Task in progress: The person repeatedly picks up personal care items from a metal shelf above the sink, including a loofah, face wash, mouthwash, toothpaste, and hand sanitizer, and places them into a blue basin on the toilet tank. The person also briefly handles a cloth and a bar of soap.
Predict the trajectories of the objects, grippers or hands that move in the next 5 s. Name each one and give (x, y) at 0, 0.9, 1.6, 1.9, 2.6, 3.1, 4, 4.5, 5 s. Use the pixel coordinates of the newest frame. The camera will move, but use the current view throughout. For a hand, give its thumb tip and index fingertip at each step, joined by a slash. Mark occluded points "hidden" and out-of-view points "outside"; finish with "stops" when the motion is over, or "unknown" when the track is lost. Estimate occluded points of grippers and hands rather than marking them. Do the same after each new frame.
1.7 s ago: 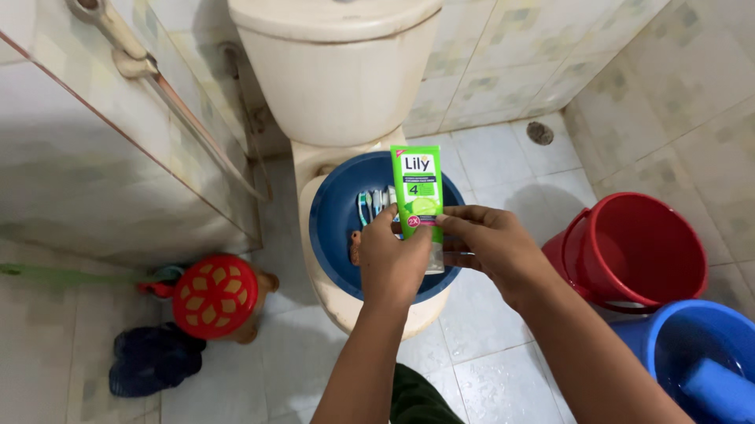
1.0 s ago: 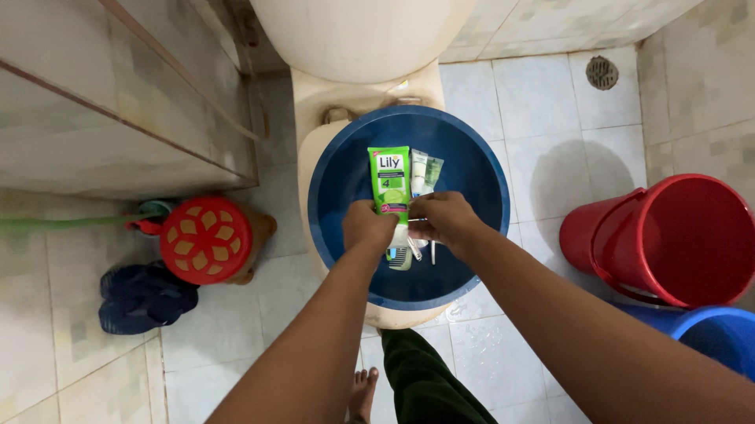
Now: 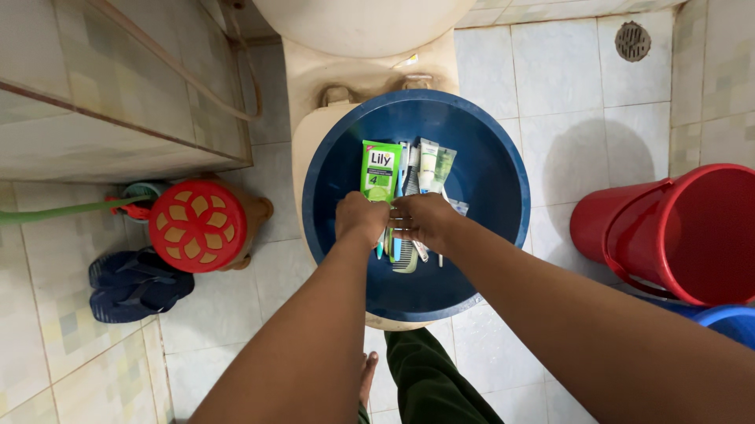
green Lily face wash tube: (379, 183) (384, 176) (383, 202) (383, 202) (383, 202) (383, 202) hidden hidden hidden
left hand: (379, 209)/(373, 209) (392, 219)/(379, 203) (435, 283)/(429, 255) (474, 381)/(467, 329) unknown
right hand: (397, 202)/(392, 206) (432, 212)/(422, 208) (484, 295)/(467, 281) (577, 384)/(545, 344) unknown

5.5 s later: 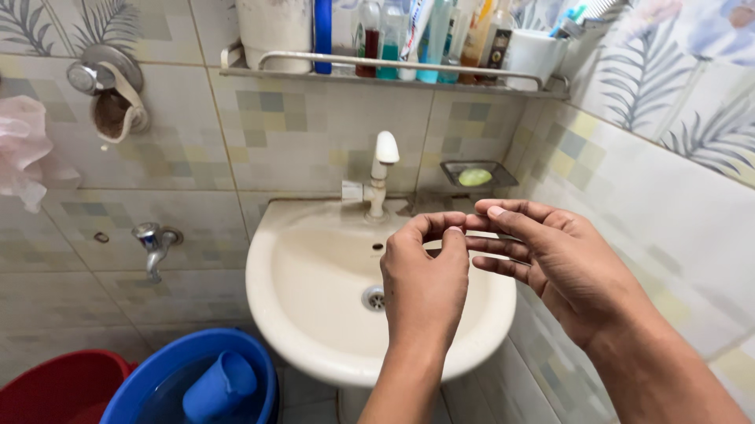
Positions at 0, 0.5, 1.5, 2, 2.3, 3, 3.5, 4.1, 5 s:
Dettol bottle with white cap: (366, 41) (366, 41) (366, 41) outside outside outside (459, 16) (488, 237) outside
left hand: (452, 226)/(458, 221) (413, 102)/(418, 102) (407, 15)/outside (405, 39)/(378, 4) (405, 30)/outside outside (477, 62)/(434, 18) (433, 200)/(414, 165) (463, 346)/(435, 316)
right hand: (500, 207)/(478, 210) (467, 92)/(451, 100) (414, 28)/(409, 32) (408, 33)/(405, 35) (411, 31)/(407, 31) (432, 19)/outside (470, 91)/(472, 74) (496, 223)/(494, 206) (541, 357)/(500, 338)

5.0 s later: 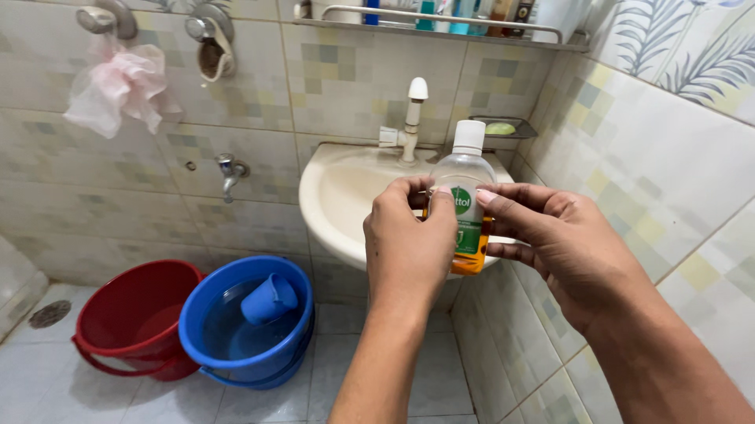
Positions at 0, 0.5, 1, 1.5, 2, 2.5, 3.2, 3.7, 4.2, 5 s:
Dettol bottle with white cap: (461, 203) (416, 217) (288, 258) (1, 353) outside hidden hidden hidden outside outside
left hand: (440, 188)/(427, 181) (392, 203)/(375, 195) (269, 242)/(264, 236) outside/(22, 317) outside unknown
right hand: (491, 196)/(471, 198) (444, 204)/(425, 204) (331, 231)/(316, 232) (100, 293)/(112, 285) outside unknown

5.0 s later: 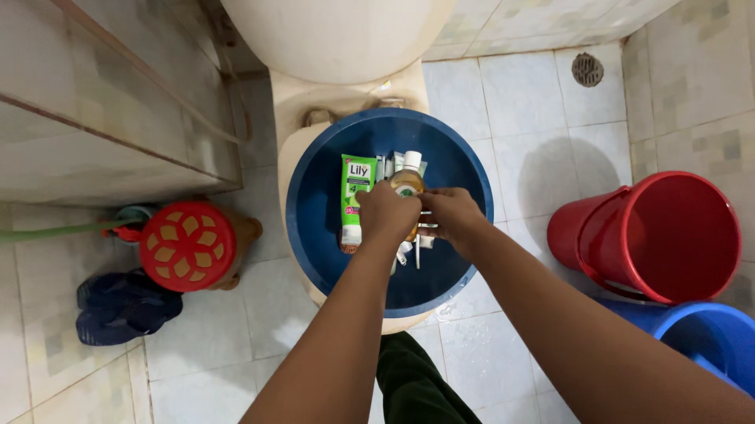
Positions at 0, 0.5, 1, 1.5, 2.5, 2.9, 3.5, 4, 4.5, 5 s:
Dettol bottle with white cap: (406, 196) (396, 205) (394, 213) (391, 209) (394, 212) (394, 212) (394, 212) (394, 212) (394, 212) hidden
left hand: (413, 203)/(391, 194) (408, 216)/(389, 214) (410, 222)/(395, 221) (416, 228)/(391, 219) (422, 257)/(407, 247) (437, 276)/(432, 251) (586, 417)/(576, 346) unknown
right hand: (418, 195)/(415, 199) (406, 209)/(401, 216) (404, 212)/(400, 221) (410, 212)/(407, 214) (431, 245)/(423, 242) (458, 270)/(450, 254) (647, 403)/(602, 347) unknown

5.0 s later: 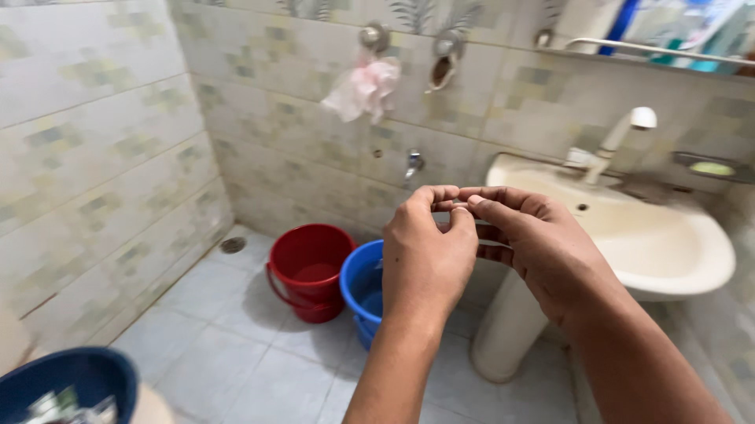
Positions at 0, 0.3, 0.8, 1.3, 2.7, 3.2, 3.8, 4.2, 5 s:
teal sanitizer bottle with blue cap: (672, 41) (672, 41) (672, 41) (672, 41) (672, 41) (677, 41) (677, 41) (694, 13) (733, 30)
left hand: (459, 207)/(453, 197) (604, 197)/(600, 194) outside outside (682, 20)/(663, 8) (689, 41)/(658, 41) (681, 46)/(667, 45) (699, 22)/(683, 16) outside/(714, 29)
right hand: (476, 199)/(456, 200) (617, 200)/(584, 198) outside outside (705, 32)/(704, 30) (688, 43)/(700, 32) (686, 47)/(703, 31) (698, 27)/(716, 4) (749, 35)/outside

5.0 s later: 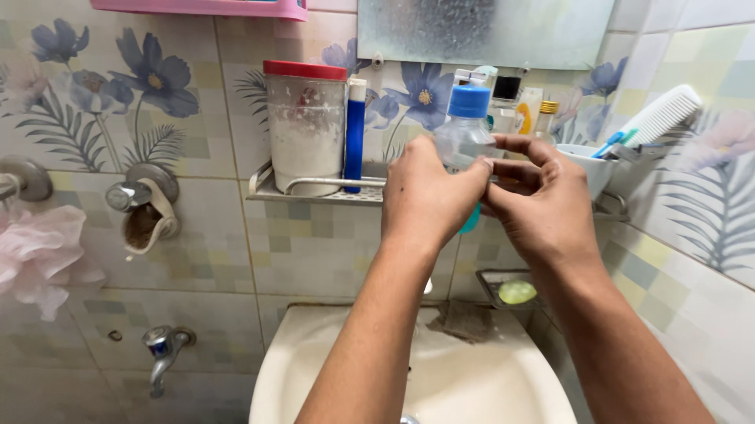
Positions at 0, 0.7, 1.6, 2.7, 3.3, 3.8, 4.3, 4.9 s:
teal sanitizer bottle with blue cap: (461, 163) (559, 363) outside hidden hidden hidden hidden hidden
left hand: (486, 160)/(444, 160) (538, 336)/(481, 312) outside unknown
right hand: (478, 173)/(488, 143) (589, 367)/(579, 301) outside unknown

